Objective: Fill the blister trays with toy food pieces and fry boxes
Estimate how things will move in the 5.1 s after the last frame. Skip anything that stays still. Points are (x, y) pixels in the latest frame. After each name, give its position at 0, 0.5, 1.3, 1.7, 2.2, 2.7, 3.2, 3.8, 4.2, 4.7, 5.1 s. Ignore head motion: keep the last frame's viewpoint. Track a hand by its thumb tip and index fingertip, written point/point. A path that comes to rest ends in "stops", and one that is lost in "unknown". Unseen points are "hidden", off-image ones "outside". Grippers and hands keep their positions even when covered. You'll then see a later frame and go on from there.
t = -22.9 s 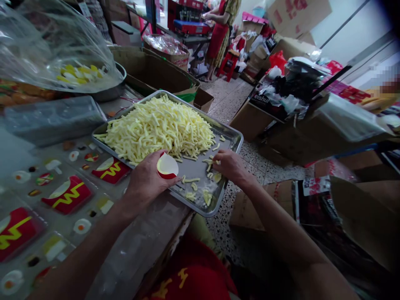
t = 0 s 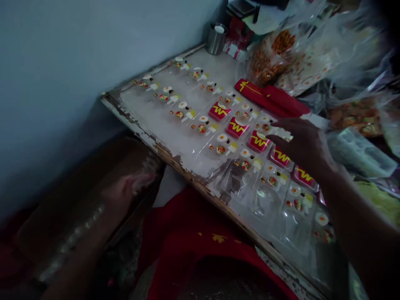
red fry box with yellow W: (281, 134) (232, 168) (272, 203) (281, 167) (354, 222) (357, 234) (353, 223) (372, 228) (376, 268) (392, 285) outside
small stack of flat red fry boxes: hidden hidden hidden (281, 184) (291, 148) stops
pinch of yellow toy fries: hidden hidden hidden hidden hidden hidden (380, 272) hidden hidden hidden (399, 264)
right hand: (271, 134)/(273, 122) (249, 158)/(244, 149) (277, 211)/(272, 214) (327, 202)/(319, 203) (347, 234)/(339, 232) (393, 281)/(375, 274) (390, 274)/(377, 269) (353, 249)/(349, 250) (389, 277)/(381, 273) outside outside/(397, 299)

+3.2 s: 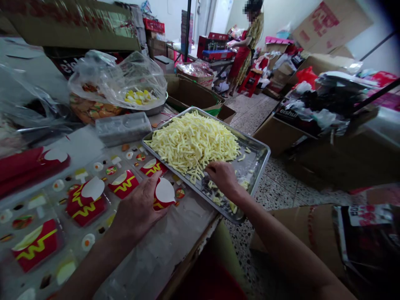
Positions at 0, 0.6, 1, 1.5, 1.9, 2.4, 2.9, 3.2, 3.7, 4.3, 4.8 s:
red fry box with yellow W: (163, 194) (169, 181) (196, 190) (204, 189) (193, 181) (182, 178) (193, 180) (211, 173) (215, 151) (193, 157) (200, 172)
pinch of yellow toy fries: (206, 172) hidden hidden hidden (191, 181) (180, 178) (191, 181) (210, 171) (202, 165) (191, 158) (199, 172)
left hand: (167, 202)/(161, 174) (168, 191)/(167, 164) (192, 194)/(198, 182) (207, 196)/(212, 172) (200, 190)/(196, 163) (191, 187)/(186, 160) (200, 190)/(196, 162) (212, 182)/(212, 158) (222, 161)/(218, 136) (203, 168)/(195, 143) (208, 183)/(202, 156)
right hand: (205, 169)/(205, 170) (194, 178)/(196, 177) (200, 187)/(198, 188) (212, 186)/(208, 190) (225, 172)/(219, 168) (238, 170)/(226, 168) (227, 175)/(225, 179) (226, 170)/(223, 172) (221, 149)/(217, 151) (219, 183)/(213, 173) (234, 168)/(232, 167)

